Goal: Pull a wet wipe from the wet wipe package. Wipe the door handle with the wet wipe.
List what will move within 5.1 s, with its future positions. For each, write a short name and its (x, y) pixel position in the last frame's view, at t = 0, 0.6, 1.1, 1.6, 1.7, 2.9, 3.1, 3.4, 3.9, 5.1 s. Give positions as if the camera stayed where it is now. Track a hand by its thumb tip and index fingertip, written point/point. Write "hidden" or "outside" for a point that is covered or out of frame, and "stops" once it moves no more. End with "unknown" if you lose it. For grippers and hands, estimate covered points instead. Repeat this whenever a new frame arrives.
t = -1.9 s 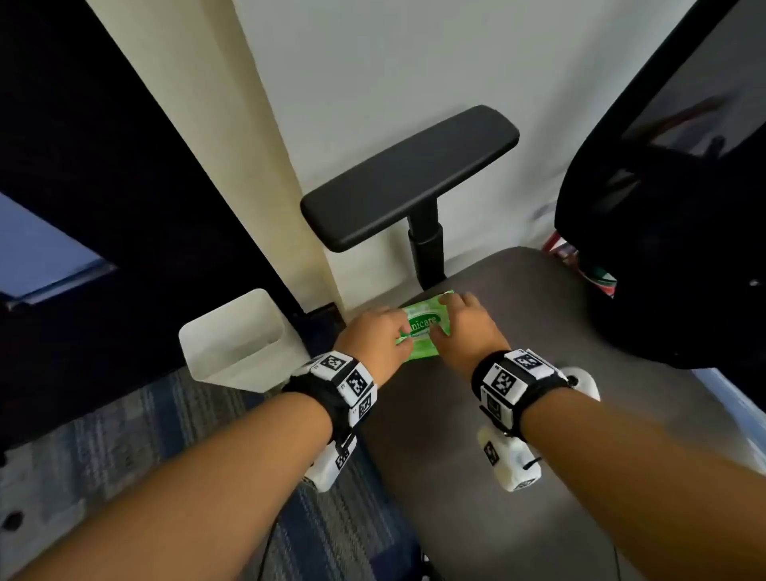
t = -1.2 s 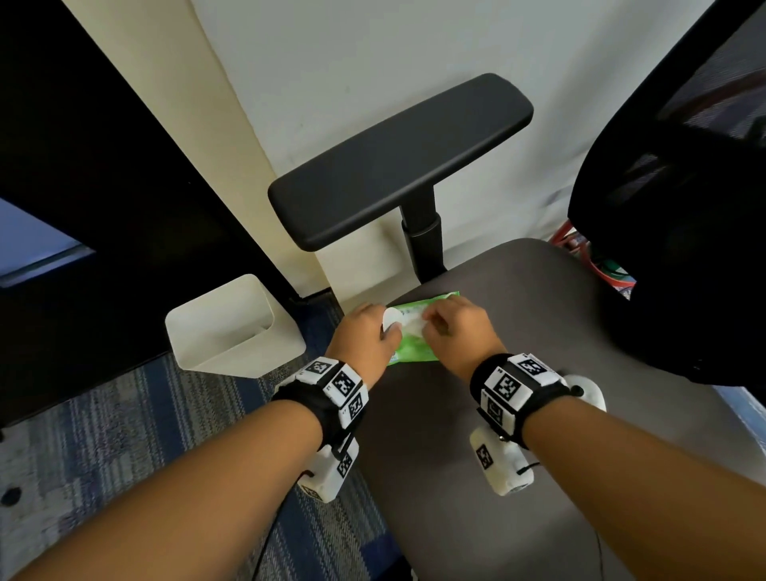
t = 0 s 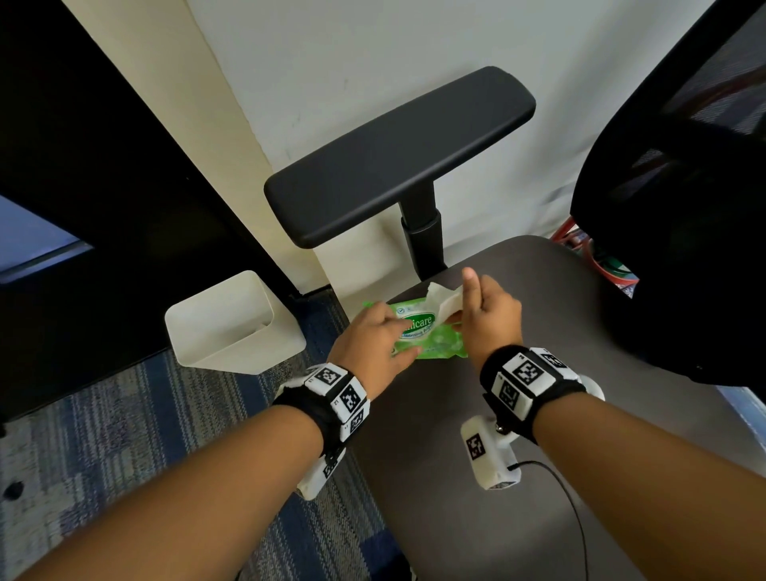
green wet wipe package: (421, 329) (419, 328) (422, 334) (380, 377) (380, 377) hidden hidden hidden hidden hidden
white wet wipe: (445, 301) (443, 288) (416, 290) (358, 325) (319, 333) hidden hidden hidden hidden hidden
left hand: (418, 347)/(408, 321) (423, 378)/(439, 327) (429, 339)/(417, 316) (362, 330)/(354, 343) (325, 338)/(313, 353) unknown
right hand: (466, 269)/(461, 305) (471, 260)/(472, 297) (414, 290)/(445, 314) (371, 332)/(360, 289) (327, 350)/(305, 298) unknown

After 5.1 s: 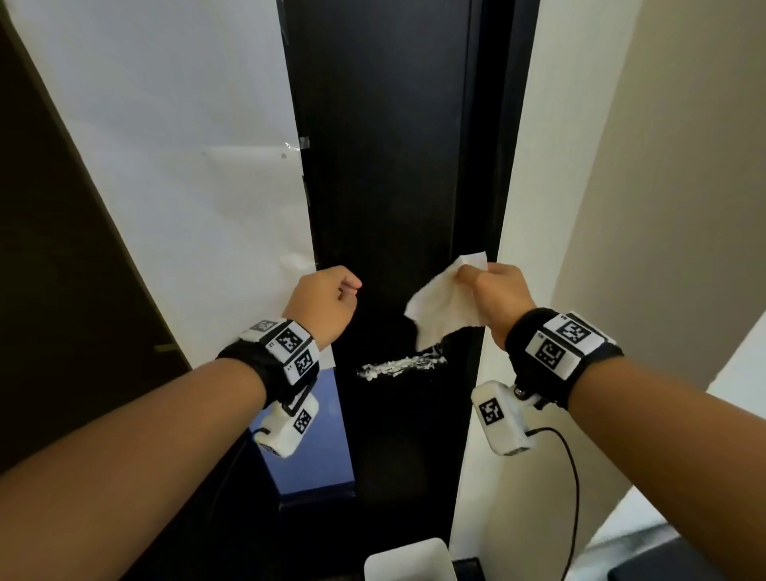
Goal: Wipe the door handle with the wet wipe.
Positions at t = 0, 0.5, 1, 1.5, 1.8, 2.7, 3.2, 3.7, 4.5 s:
white wet wipe: (445, 302) (442, 315) (474, 320) (436, 328) (429, 339) (424, 339) (419, 342) (405, 345) (359, 363)
left hand: (348, 293)/(361, 287) (388, 331)/(388, 282) (383, 329)/(390, 282) (386, 329)/(391, 281) (387, 331)/(391, 281) (389, 331)/(391, 282) (380, 320)/(390, 282) (377, 316)/(390, 282) (373, 309)/(386, 285)
right hand: (458, 273)/(455, 276) (438, 314)/(440, 321) (494, 302)/(485, 318) (433, 346)/(423, 326) (428, 353)/(413, 338) (413, 361)/(410, 370) (404, 371)/(404, 351) (391, 377)/(391, 355) (354, 387)/(353, 361)

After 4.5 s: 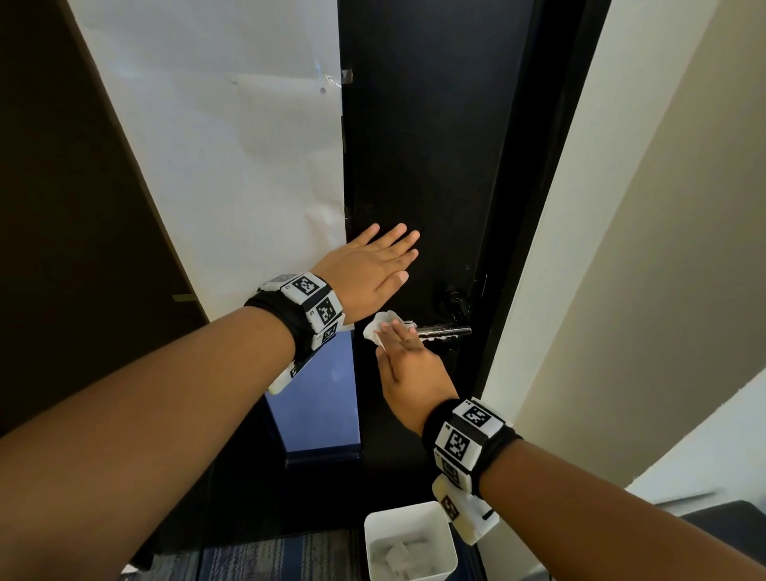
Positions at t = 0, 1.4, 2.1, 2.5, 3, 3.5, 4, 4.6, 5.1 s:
white wet wipe: (384, 326) (408, 315) (402, 343) (401, 347) (434, 314) (446, 300) (422, 322) (383, 334) (377, 337)
left hand: (404, 271)/(417, 248) (391, 311)/(379, 318) (392, 294)/(404, 305) (399, 308)/(402, 303) (403, 264)/(414, 260) (396, 288)/(402, 236) (396, 286)/(403, 236) (395, 276)/(403, 237) (395, 276)/(404, 238)
right hand: (380, 349)/(378, 324) (429, 284)/(427, 299) (402, 318)/(396, 321) (411, 327)/(397, 319) (436, 311)/(447, 316) (458, 312)/(432, 302) (426, 317)/(424, 328) (388, 320)/(394, 340) (387, 322)/(373, 330)

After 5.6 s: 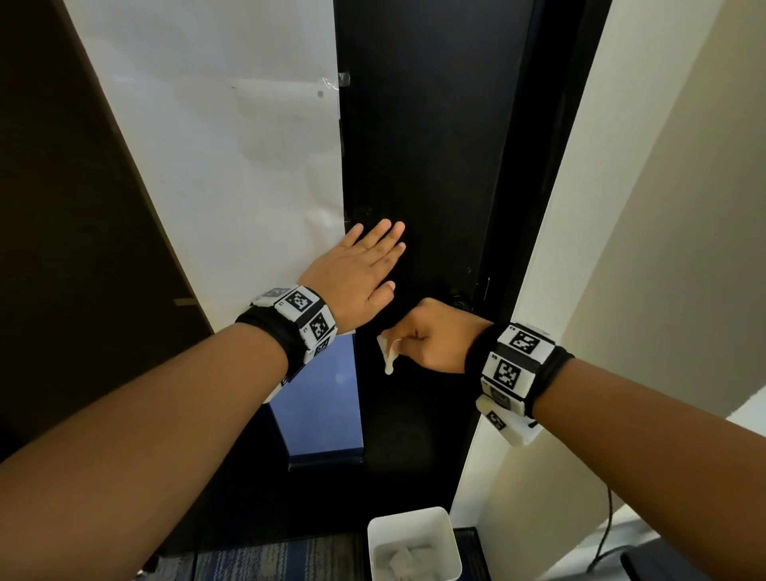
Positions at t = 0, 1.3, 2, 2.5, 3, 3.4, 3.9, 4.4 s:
white wet wipe: (389, 351) (467, 339) (456, 349) (448, 347) (408, 356) (386, 362) (405, 347) (420, 306)
left hand: (394, 281)/(403, 241) (399, 285)/(404, 244) (398, 284)/(405, 242) (398, 285)/(405, 242) (397, 285)/(404, 242) (396, 286)/(403, 243) (379, 277)/(380, 252) (407, 302)/(409, 302)
right hand: (395, 340)/(394, 360) (477, 322)/(460, 324) (472, 329)/(461, 319) (453, 335)/(453, 330) (413, 347)/(418, 335) (394, 355)/(379, 346) (427, 334)/(414, 329) (445, 302)/(422, 297)

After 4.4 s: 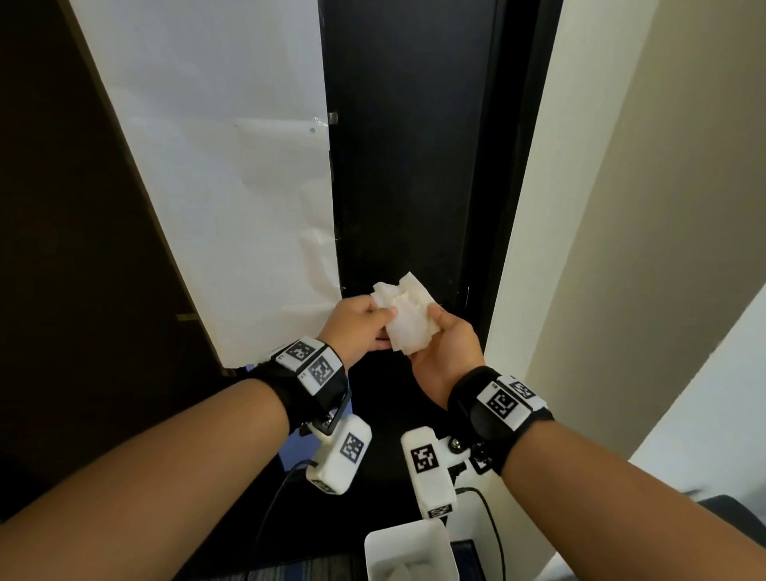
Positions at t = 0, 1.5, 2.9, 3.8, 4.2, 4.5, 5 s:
white wet wipe: (406, 313) (409, 337) (354, 342) (394, 342) (451, 335) (474, 346) (455, 338)
left hand: (394, 308)/(395, 309) (396, 330)/(399, 318) (379, 295)/(389, 266) stops
right hand: (427, 307)/(408, 305) (415, 331)/(409, 324) (360, 359)/(365, 361) (416, 374)/(402, 362) (465, 363)/(449, 349) (486, 338)/(467, 331) (467, 327)/(453, 322)

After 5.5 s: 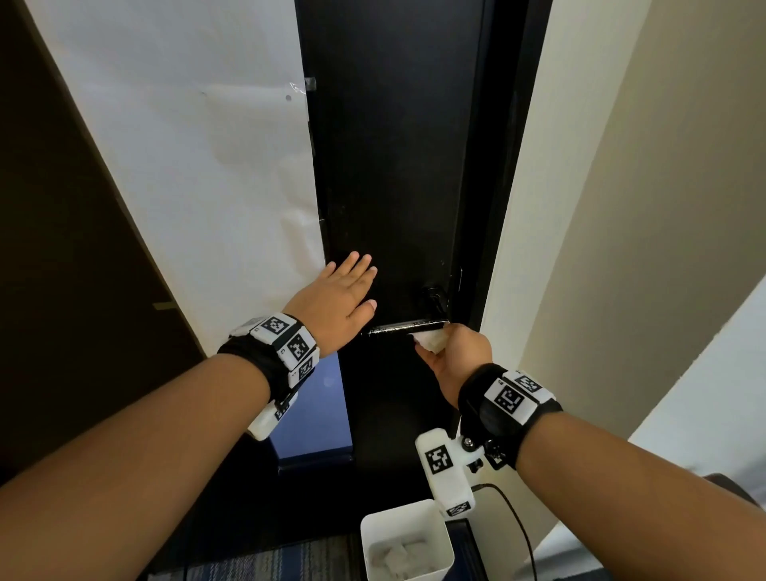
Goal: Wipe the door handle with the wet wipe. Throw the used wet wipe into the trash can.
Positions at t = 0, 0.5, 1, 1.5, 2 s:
white wet wipe: (431, 339) (352, 357) (371, 410) (403, 518) (406, 549)
left hand: (371, 300)/(374, 266) (338, 331)/(337, 305) (344, 412)/(348, 410) (370, 510)/(375, 513) (384, 549)/(386, 552)
right hand: (439, 329)/(435, 328) (357, 327)/(360, 333) (378, 390)/(378, 386) (409, 497)/(403, 494) (410, 533)/(406, 530)

